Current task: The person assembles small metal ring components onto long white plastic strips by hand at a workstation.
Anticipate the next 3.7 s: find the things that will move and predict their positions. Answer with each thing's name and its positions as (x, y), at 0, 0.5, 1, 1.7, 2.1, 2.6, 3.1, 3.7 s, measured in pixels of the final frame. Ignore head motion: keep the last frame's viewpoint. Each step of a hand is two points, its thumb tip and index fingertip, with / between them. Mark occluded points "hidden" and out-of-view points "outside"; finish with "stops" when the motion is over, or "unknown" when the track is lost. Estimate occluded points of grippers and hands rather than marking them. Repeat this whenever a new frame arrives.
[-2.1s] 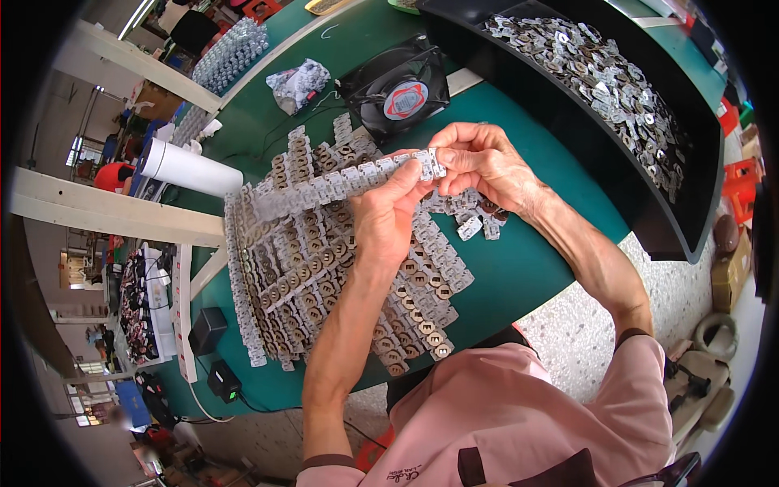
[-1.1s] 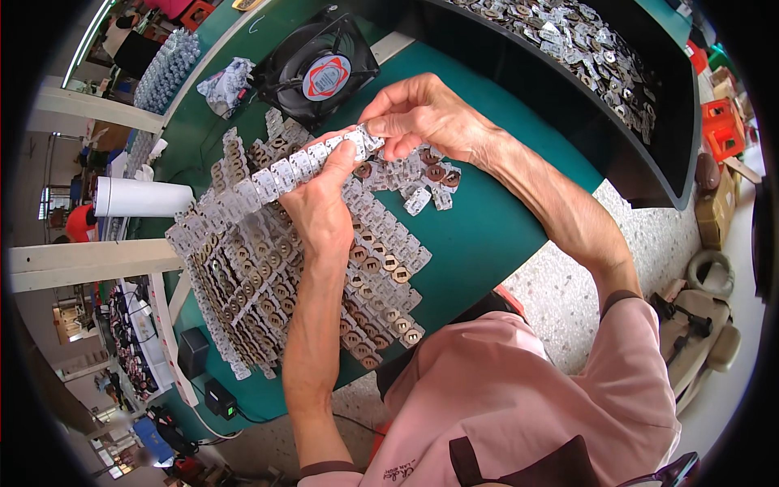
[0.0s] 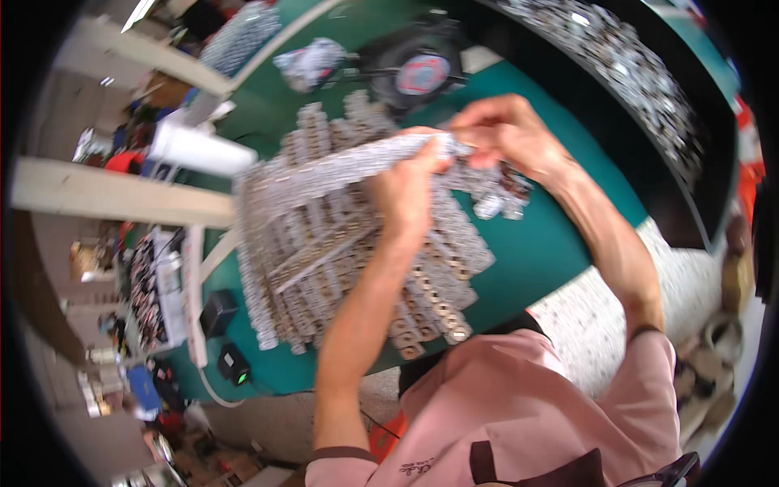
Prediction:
long white plastic strip: (344, 168) (348, 161) (345, 163) (347, 169) (354, 185) (355, 186) (359, 187) (362, 189)
small white plastic segment: hidden (441, 143) (437, 145) (437, 144) (428, 142) stops
right hand: (473, 133)/(459, 133) (460, 131)/(454, 132) (455, 139)/(453, 138) (459, 136)/(455, 136) (458, 139)/(454, 140) (458, 136)/(454, 135) (459, 128)/(454, 127) (463, 134)/(457, 136)

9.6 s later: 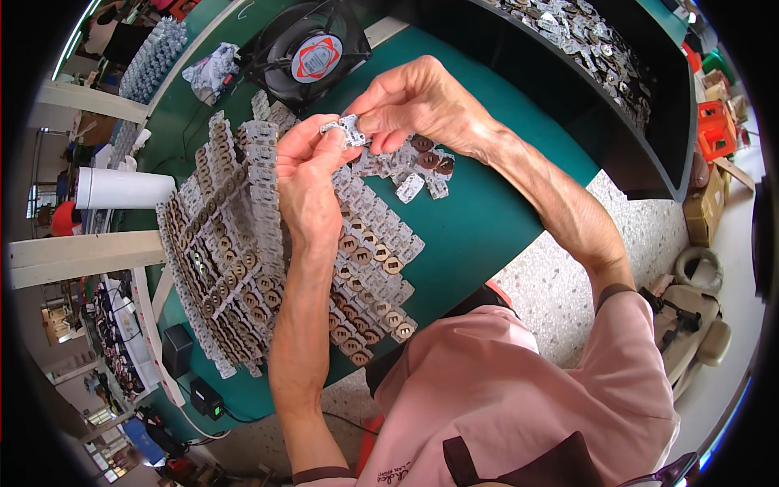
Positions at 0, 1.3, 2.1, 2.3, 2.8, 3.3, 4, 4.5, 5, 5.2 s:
small metal ring: (357, 123) (350, 113) (342, 117) (350, 114) stops
right hand: (362, 125)/(353, 120) (357, 112)/(349, 113) (353, 116)/(349, 120) (358, 111)/(352, 118) (366, 107)/(363, 118) (356, 113)/(355, 118) stops

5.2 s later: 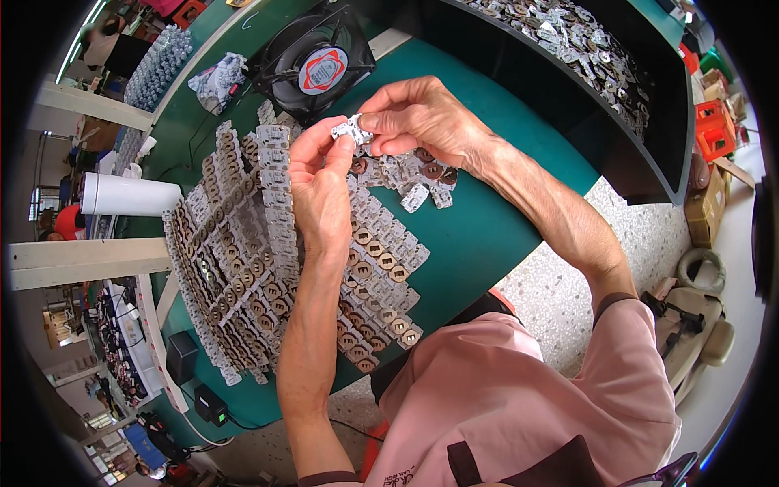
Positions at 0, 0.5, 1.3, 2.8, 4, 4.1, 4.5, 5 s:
long white plastic strip: (279, 202) (273, 203) (274, 207) (296, 212) (278, 206) (278, 205) (277, 206) (274, 199)
small metal ring: (359, 122) (359, 121) (362, 124) (374, 97) (363, 140) (361, 139) (357, 138) (358, 131)
small white plastic segment: (342, 130) (337, 128) (349, 135) (357, 146) (354, 144) (353, 143) (353, 144) (360, 145)
left hand: (348, 136)/(343, 118) (338, 133)/(333, 119) (349, 140)/(345, 129) (379, 151)/(352, 113) (348, 136)/(343, 123) (346, 137)/(342, 124) (345, 137)/(341, 126) (354, 136)/(352, 125)
right hand: (362, 121)/(362, 121) (362, 121)/(362, 122) (368, 123)/(365, 128) (377, 90)/(376, 94) (365, 139)/(366, 138) (365, 141)/(366, 140) (363, 138)/(364, 137) (365, 131)/(365, 129)

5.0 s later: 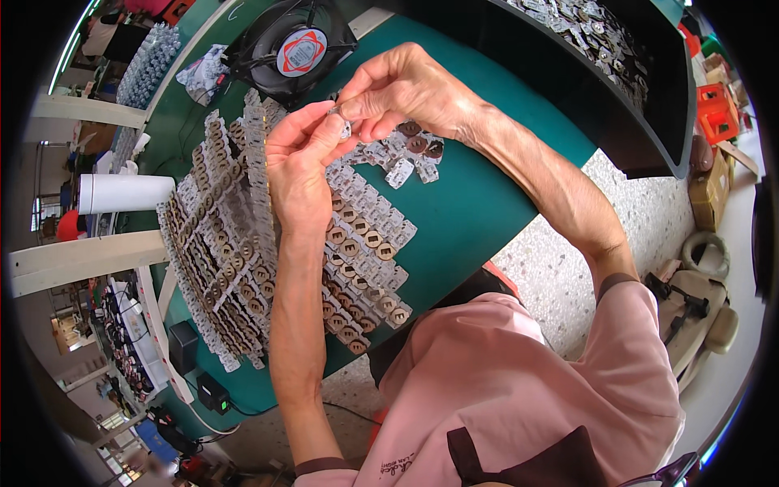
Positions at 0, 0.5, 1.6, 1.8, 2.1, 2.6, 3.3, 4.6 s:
long white plastic strip: (258, 183) (260, 179) (270, 181) (271, 180) stops

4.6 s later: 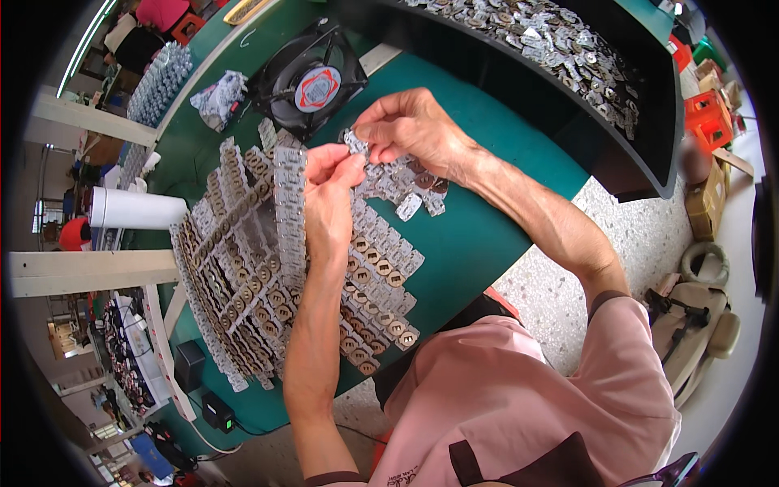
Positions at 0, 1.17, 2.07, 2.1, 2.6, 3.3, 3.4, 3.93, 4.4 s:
long white plastic strip: (291, 213) (296, 218) (320, 219) (318, 219) (332, 206) (303, 193) (287, 191) (280, 183) (271, 184)
small white plastic segment: (355, 145) (359, 153) (367, 159) (363, 159) hidden hidden hidden hidden hidden
left hand: (357, 155)/(342, 147) (370, 167)/(350, 139) (372, 171)/(361, 142) (371, 168)/(358, 144) (378, 161)/(358, 143) (363, 150)/(344, 130) (342, 148)/(331, 128) (321, 155)/(315, 139) (328, 157)/(321, 145)

